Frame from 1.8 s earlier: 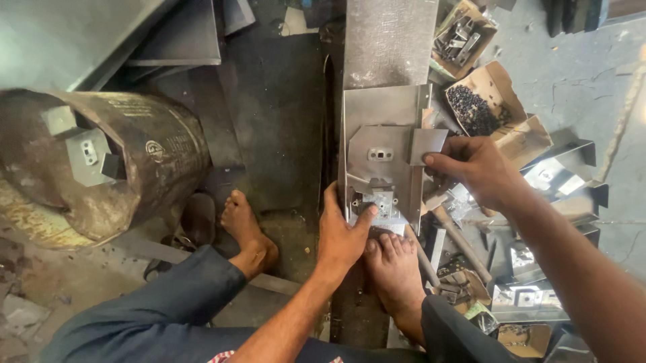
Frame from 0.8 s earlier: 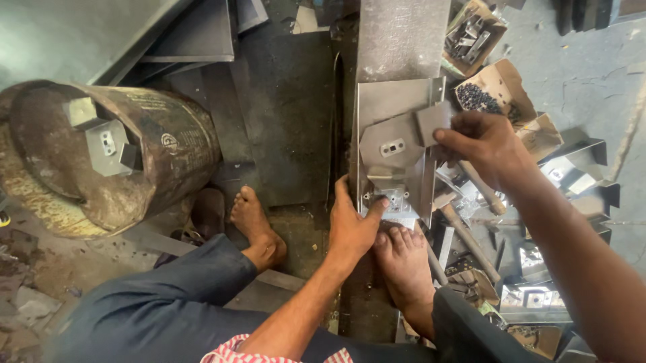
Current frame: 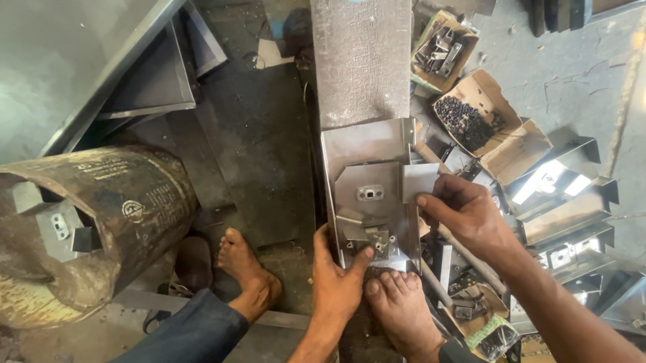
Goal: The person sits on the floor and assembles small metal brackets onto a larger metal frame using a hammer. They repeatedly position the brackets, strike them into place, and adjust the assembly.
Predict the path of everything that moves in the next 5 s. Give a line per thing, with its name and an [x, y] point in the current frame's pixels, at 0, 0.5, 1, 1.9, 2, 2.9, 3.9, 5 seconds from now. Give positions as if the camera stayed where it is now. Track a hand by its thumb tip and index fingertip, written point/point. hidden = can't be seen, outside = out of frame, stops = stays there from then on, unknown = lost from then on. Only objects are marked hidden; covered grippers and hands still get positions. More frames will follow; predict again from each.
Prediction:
steel channel frame: [371, 197] [370, 198] [363, 204] [372, 229] stops
bent metal bracket: [382, 192] [382, 192] [377, 193] [376, 193] [376, 193] [376, 193] [244, 170] [82, 119]
long metal shears: [314, 157] [314, 157] [314, 157] [314, 157] [314, 157] [442, 108] [351, 81] [304, 112]
left hand: [370, 248]/[339, 223] [370, 247]/[338, 221] [368, 247]/[336, 215] [332, 216]/[311, 200] [326, 211]/[316, 198] [332, 270]/[317, 255] [228, 182]/[217, 156] [86, 139]/[79, 131]
right hand: [423, 200]/[420, 196] [422, 199]/[422, 202] [420, 197]/[418, 194] [444, 207]/[442, 203] [453, 213]/[452, 209] [416, 267]/[410, 242] [357, 227]/[353, 221] [348, 235]/[344, 204]

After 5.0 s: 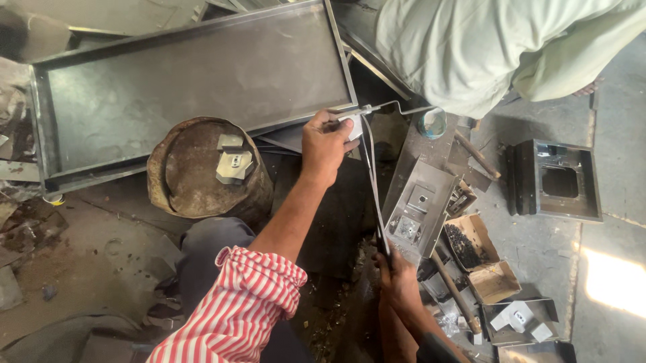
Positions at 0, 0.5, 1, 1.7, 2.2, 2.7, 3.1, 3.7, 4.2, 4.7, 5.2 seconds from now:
steel channel frame: [419, 210] [419, 210] [419, 210] [419, 210] [419, 210] [419, 210] [419, 210] [419, 210] [419, 210] [414, 233] [409, 237]
bent metal bracket: [376, 111] [373, 117] [377, 120] [374, 116] [375, 123] [386, 139] [374, 135] [411, 216] [456, 208] [411, 239] [408, 245]
long metal shears: [376, 190] [371, 194] [372, 189] [370, 189] [373, 192] [374, 205] [372, 200] [318, 222] stops
left hand: [351, 121]/[350, 118] [349, 130]/[347, 124] [354, 129]/[352, 122] [356, 132]/[356, 122] [359, 135]/[358, 127] [366, 146]/[366, 142] [353, 153]/[354, 149] [379, 228]/[377, 230] [394, 236]/[383, 218] [372, 275]/[366, 250] [372, 282]/[366, 254]
right hand: [381, 259]/[385, 239] [376, 255]/[378, 248] [375, 252]/[376, 252] [373, 251]/[375, 249] [372, 250]/[377, 249] [369, 250]/[377, 248] [373, 254]/[375, 234] [439, 238]/[439, 234] [486, 229]/[478, 227] [442, 241]/[436, 245] [430, 276]/[437, 276]

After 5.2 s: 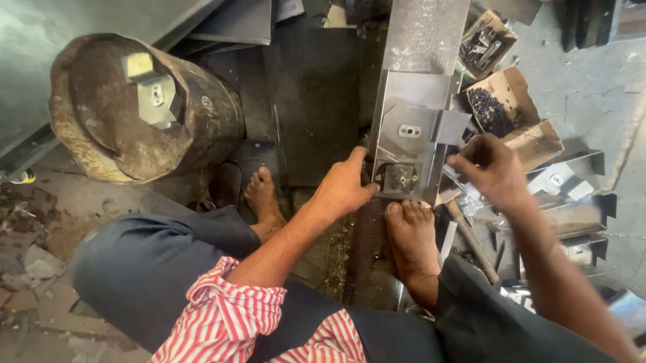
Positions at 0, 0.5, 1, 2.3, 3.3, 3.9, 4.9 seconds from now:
steel channel frame: [411, 138] [408, 138] [409, 138] [407, 136] [407, 134] [409, 138] [410, 75]
bent metal bracket: [418, 130] [418, 130] [418, 130] [418, 130] [418, 130] [416, 135] [424, 70]
left hand: [375, 187]/[364, 154] [376, 190]/[364, 155] [376, 191]/[366, 158] [377, 192]/[363, 150] [393, 178]/[364, 144] [397, 180]/[369, 146] [407, 123]/[367, 65]
right hand: [448, 163]/[458, 158] [404, 197]/[416, 160] [404, 199]/[416, 161] [404, 198]/[413, 162] [406, 198]/[413, 160] [449, 141]/[444, 141] [455, 92]/[459, 76]

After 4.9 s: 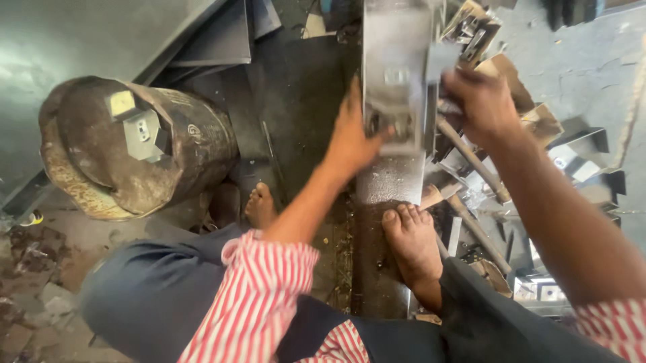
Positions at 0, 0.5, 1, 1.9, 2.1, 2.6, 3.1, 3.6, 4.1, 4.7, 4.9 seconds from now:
steel channel frame: [396, 79] [387, 59] stops
bent metal bracket: [408, 75] [341, 135] [338, 137] [338, 128] [341, 130] [340, 130] [340, 130] [338, 128] [336, 127] [342, 149] [349, 144]
wooden mallet: [464, 216] [464, 216] [443, 230] [526, 171] [413, 156] [523, 180] [415, 164] [477, 166] [438, 139] [402, 156] [397, 158]
left hand: [394, 129]/[348, 75] [349, 149]/[339, 133] [345, 148]/[338, 138] [347, 146]/[333, 137] [347, 145]/[336, 138] [344, 146]/[334, 139] [348, 145]/[335, 139] [347, 144]/[332, 136] [344, 142]/[331, 136] [354, 158]/[332, 118] [363, 173]/[338, 116]
right hand: [439, 95]/[443, 78] [414, 164]/[407, 154] [379, 227]/[376, 214] [451, 239]/[449, 247] [440, 232]/[447, 226] [435, 233]/[446, 227] [424, 229]/[439, 225] [405, 163]/[405, 167] [424, 213]/[435, 208] [410, 213]/[425, 205] [409, 220]/[421, 206]

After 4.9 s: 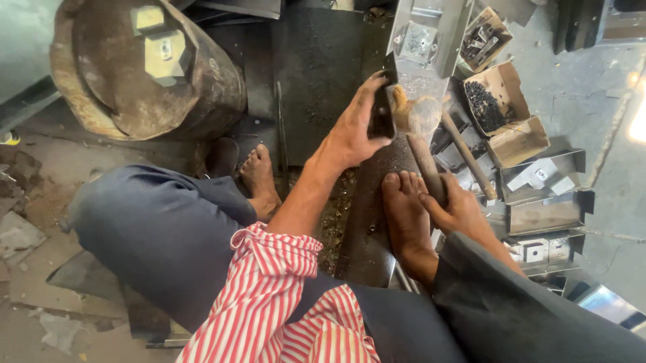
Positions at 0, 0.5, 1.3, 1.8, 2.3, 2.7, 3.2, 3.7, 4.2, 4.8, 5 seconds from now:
bent metal bracket: [388, 106] [384, 104] [384, 103] [381, 93] [380, 100] [377, 100] [377, 108] [383, 127] [383, 131] [382, 124] [373, 109]
wooden mallet: [418, 136] [429, 129] [439, 110] [547, 147] [457, 113] [552, 163] [447, 126] [461, 141] [441, 138] [487, 169] [457, 217]
left hand: [390, 141]/[383, 75] [392, 135]/[380, 71] [388, 131]/[375, 69] [383, 137]/[370, 72] [383, 136]/[369, 71] [384, 141]/[370, 76] [385, 139]/[370, 70] [378, 103]/[381, 119] [382, 98]/[385, 108] [380, 91]/[379, 108] [372, 68]/[378, 79]
right hand: [424, 196]/[436, 185] [438, 192]/[443, 186] [456, 190]/[459, 186] [459, 185]/[459, 182] [449, 191]/[457, 183] [458, 188]/[463, 184] [446, 184]/[461, 183] [440, 200]/[450, 202] [445, 198]/[455, 195] [426, 203]/[428, 206] [394, 213]/[396, 206]

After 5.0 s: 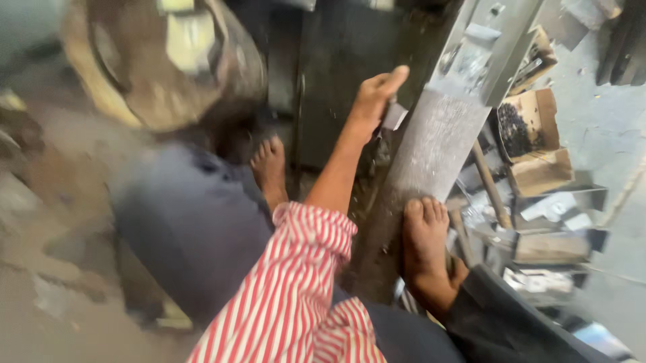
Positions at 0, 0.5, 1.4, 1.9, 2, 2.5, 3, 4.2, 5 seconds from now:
steel channel frame: [482, 45] [482, 45] [457, 132] [462, 131] [459, 133] [458, 131] [455, 133] [451, 134] [444, 136]
bent metal bracket: [394, 115] [469, 116] [467, 127] [466, 126] [463, 128] stops
left hand: [399, 73]/[402, 84] [467, 49]/[464, 42] [427, 162]/[416, 138] [418, 176]/[413, 136] [421, 175]/[414, 135] [417, 179]/[415, 142] [415, 179]/[413, 145] [418, 179]/[398, 129] [427, 172]/[399, 138]
right hand: [406, 224]/[408, 216] [513, 158]/[503, 160] [517, 125]/[507, 122] [514, 136]/[506, 133] [508, 134]/[501, 133] [450, 189]/[475, 156] [439, 192]/[458, 156] [438, 195]/[455, 160] [494, 156]/[506, 147]

